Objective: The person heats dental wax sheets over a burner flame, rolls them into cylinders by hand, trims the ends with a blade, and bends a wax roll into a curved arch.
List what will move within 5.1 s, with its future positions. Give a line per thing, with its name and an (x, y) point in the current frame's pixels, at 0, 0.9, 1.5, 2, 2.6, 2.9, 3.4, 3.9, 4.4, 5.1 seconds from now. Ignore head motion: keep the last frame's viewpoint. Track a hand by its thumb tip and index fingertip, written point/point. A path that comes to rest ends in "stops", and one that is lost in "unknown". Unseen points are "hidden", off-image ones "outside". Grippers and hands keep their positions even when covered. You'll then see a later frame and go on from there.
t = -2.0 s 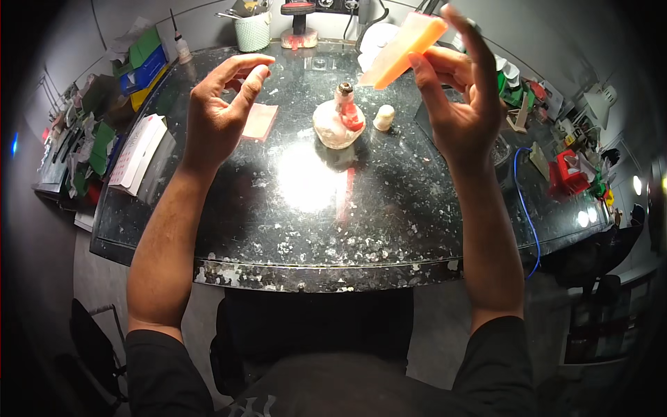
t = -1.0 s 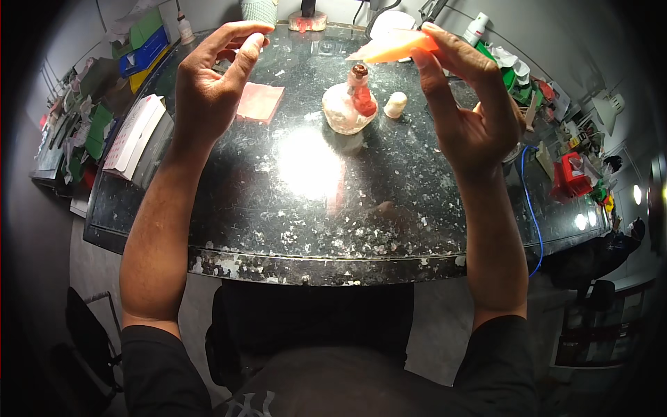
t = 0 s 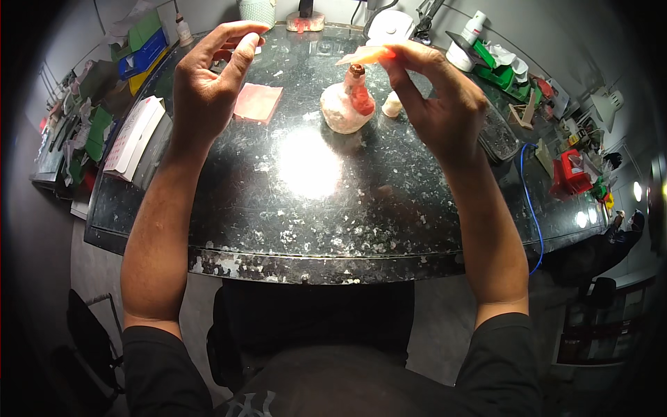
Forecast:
long pink wax strip: (367, 55) (364, 60) (367, 57) (383, 53) (404, 51) (407, 50) (387, 54) (374, 57) (369, 63) (376, 202)
right hand: (382, 64)/(388, 45) (373, 68)/(378, 55) (381, 64)/(387, 49) (399, 63)/(410, 46) (431, 58)/(437, 40) (435, 57)/(442, 40) (407, 61)/(410, 46) (388, 63)/(394, 51) (376, 68)/(380, 55) (349, 177)/(337, 156)

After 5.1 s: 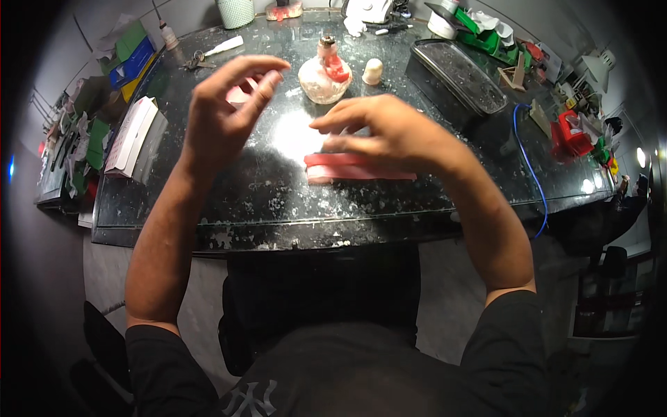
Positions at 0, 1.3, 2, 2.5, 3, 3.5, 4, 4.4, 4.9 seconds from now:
long pink wax strip: (360, 167) (356, 176) (358, 177) (359, 181) (361, 181) (331, 130) (327, 141) (333, 131) (328, 132)
left hand: (275, 79)/(285, 67) (305, 175)/(314, 167) (291, 195)/(314, 184) (316, 187)/(313, 177) (344, 186)/(350, 169) (339, 142)/(335, 150) (328, 147)/(329, 164) (314, 149)/(316, 139) (315, 146)/(317, 139)
right hand: (330, 144)/(317, 127) (402, 181)/(397, 167) (404, 193)/(398, 176) (401, 194)/(401, 174) (383, 191)/(385, 173) (354, 131)/(342, 112) (351, 155)/(340, 131) (367, 139)/(355, 118) (349, 137)/(342, 124)

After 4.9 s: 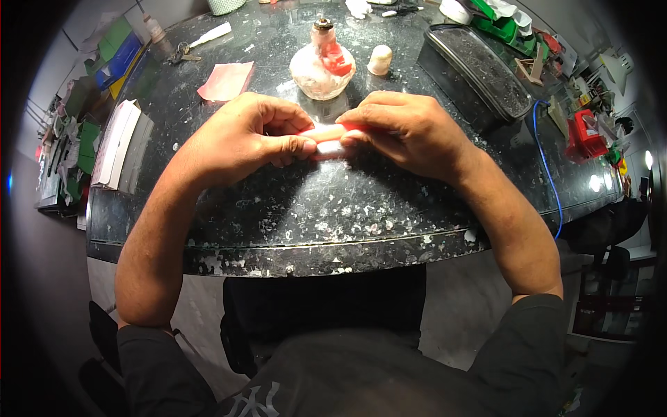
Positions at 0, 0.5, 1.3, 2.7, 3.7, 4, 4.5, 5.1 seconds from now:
long pink wax strip: (328, 132) (332, 128) (345, 113) (331, 148) (311, 146) (322, 148) stops
left hand: (313, 150)/(317, 138) (332, 142)/(333, 144) (315, 125)/(318, 134) (293, 162)/(306, 144) (304, 156)/(295, 146) (296, 161)/(287, 146) (301, 158)/(293, 145) (311, 162)/(305, 148)
right hand: (354, 138)/(346, 122) (345, 139)/(340, 118) (363, 125)/(348, 104) (351, 157)/(355, 144) (319, 157)/(320, 141) (339, 152)/(341, 139) (329, 156)/(334, 142) (327, 153)/(328, 149)

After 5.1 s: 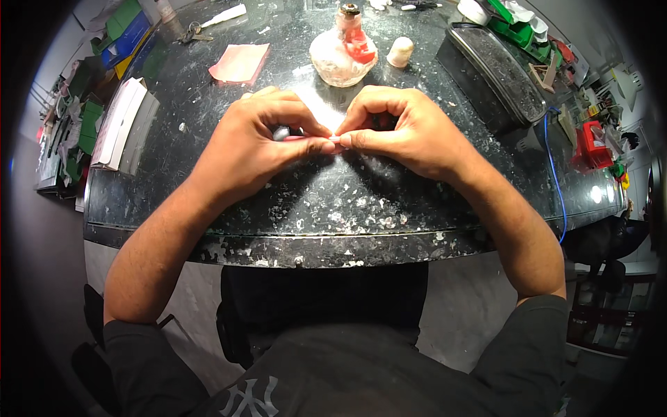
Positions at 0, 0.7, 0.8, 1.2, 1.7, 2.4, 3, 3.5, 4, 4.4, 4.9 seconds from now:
long pink wax strip: (333, 139) (323, 142) (321, 141) (319, 140) (322, 140) (337, 142) (332, 140) (333, 141) (333, 137) (328, 121) (333, 114)
left hand: (324, 150)/(319, 135) (306, 151)/(294, 141) (305, 154)/(293, 141) (293, 158)/(290, 139) (314, 145)/(301, 139) (317, 151)/(315, 136) (316, 153)/(309, 138) (325, 150)/(314, 141) (319, 148)/(312, 142) (308, 137)/(312, 123) (305, 125)/(315, 114)
right hand: (342, 142)/(342, 138) (338, 140)/(343, 137) (335, 137)/(343, 137) (329, 147)/(338, 136) (329, 146)/(337, 136) (364, 154)/(361, 134) (353, 148)/(356, 138) (344, 139)/(349, 143) (334, 139)/(349, 144) (364, 130)/(356, 111) (358, 126)/(350, 110)

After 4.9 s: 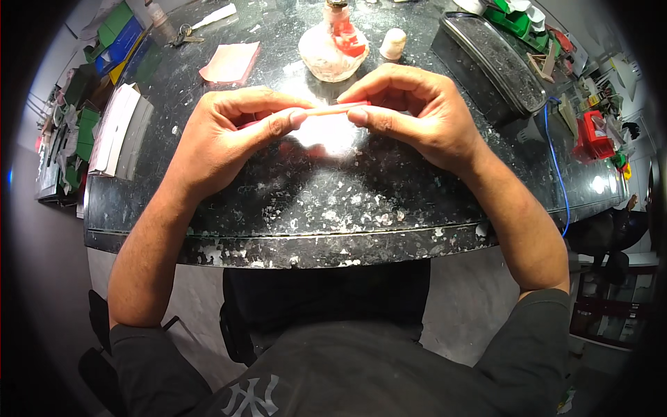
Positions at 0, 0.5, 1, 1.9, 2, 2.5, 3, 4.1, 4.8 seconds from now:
long pink wax strip: (326, 109) (325, 117) (326, 121) (320, 108) (323, 103) (290, 160) (288, 145) stops
left hand: (297, 122)/(308, 110) (302, 116)/(306, 122) (314, 123)/(302, 139) (310, 128)/(298, 118) (311, 123)/(300, 116) (285, 199)/(262, 150) outside/(151, 3) (161, 10)/(155, 18) outside
right hand: (351, 121)/(344, 104) (351, 125)/(342, 104) (339, 134)/(336, 120) (355, 112)/(347, 93) (363, 108)/(356, 90) (357, 163)/(327, 149) (369, 144)/(353, 130) (407, 106)/(399, 93) (408, 104)/(402, 92)

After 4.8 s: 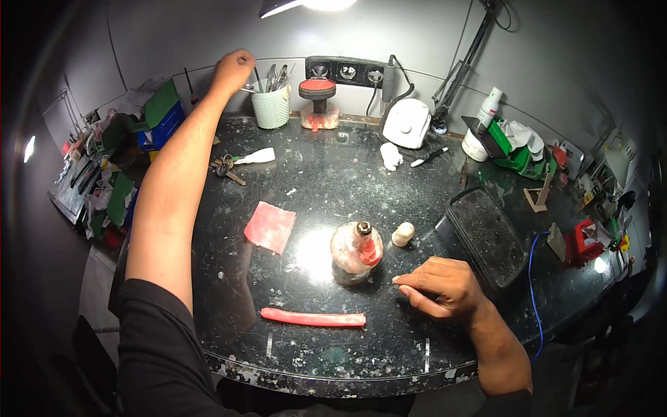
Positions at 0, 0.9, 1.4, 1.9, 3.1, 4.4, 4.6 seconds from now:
long pink wax strip: (313, 319) (313, 319) (326, 309) (323, 314) (324, 313) (335, 314) (280, 318)
metal scalpel: (257, 78) (339, 244) (426, 358) (390, 325) (361, 312) (390, 313) (404, 318)
left hand: (259, 69)/(258, 65) (313, 210)/(318, 192) (348, 320)/(354, 303) (344, 322)/(341, 311) (345, 321)/(341, 308) (347, 323)/(348, 307) (333, 280)/(330, 268)
right hand: (404, 291)/(401, 283) (383, 310)/(390, 262) (411, 357)/(418, 346) (376, 358)/(384, 334) (364, 355)/(359, 326) (389, 341)/(391, 306) (396, 337)/(402, 304)

